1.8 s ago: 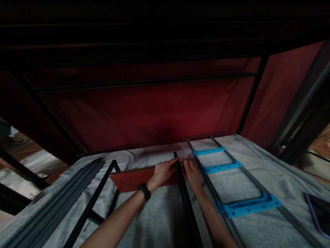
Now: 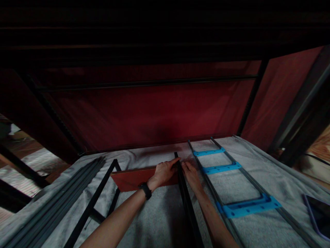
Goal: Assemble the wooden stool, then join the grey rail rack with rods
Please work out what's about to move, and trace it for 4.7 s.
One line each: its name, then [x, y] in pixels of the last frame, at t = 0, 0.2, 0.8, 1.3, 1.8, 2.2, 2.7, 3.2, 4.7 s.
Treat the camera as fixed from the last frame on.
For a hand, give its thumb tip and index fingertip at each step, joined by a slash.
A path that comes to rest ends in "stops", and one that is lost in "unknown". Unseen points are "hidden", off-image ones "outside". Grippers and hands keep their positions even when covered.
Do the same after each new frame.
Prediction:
left hand: [176, 168]/[179, 159] [176, 168]/[179, 159] [176, 169]/[178, 157] [175, 168]/[174, 161] [176, 168]/[176, 168] [176, 168]/[176, 168] [176, 168]/[176, 168] [170, 176]/[173, 164] [106, 182]/[112, 173]

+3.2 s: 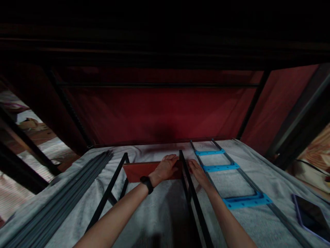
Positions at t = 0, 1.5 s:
left hand: [176, 169]/[179, 159] [119, 171]/[124, 165]

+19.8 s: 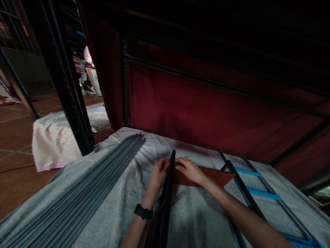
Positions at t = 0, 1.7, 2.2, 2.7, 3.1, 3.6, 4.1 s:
right hand: [176, 167]/[173, 165] [177, 167]/[173, 166] [176, 167]/[173, 165] [176, 167]/[173, 166] [176, 167]/[173, 166] [177, 167]/[173, 166] [191, 172]/[186, 160]

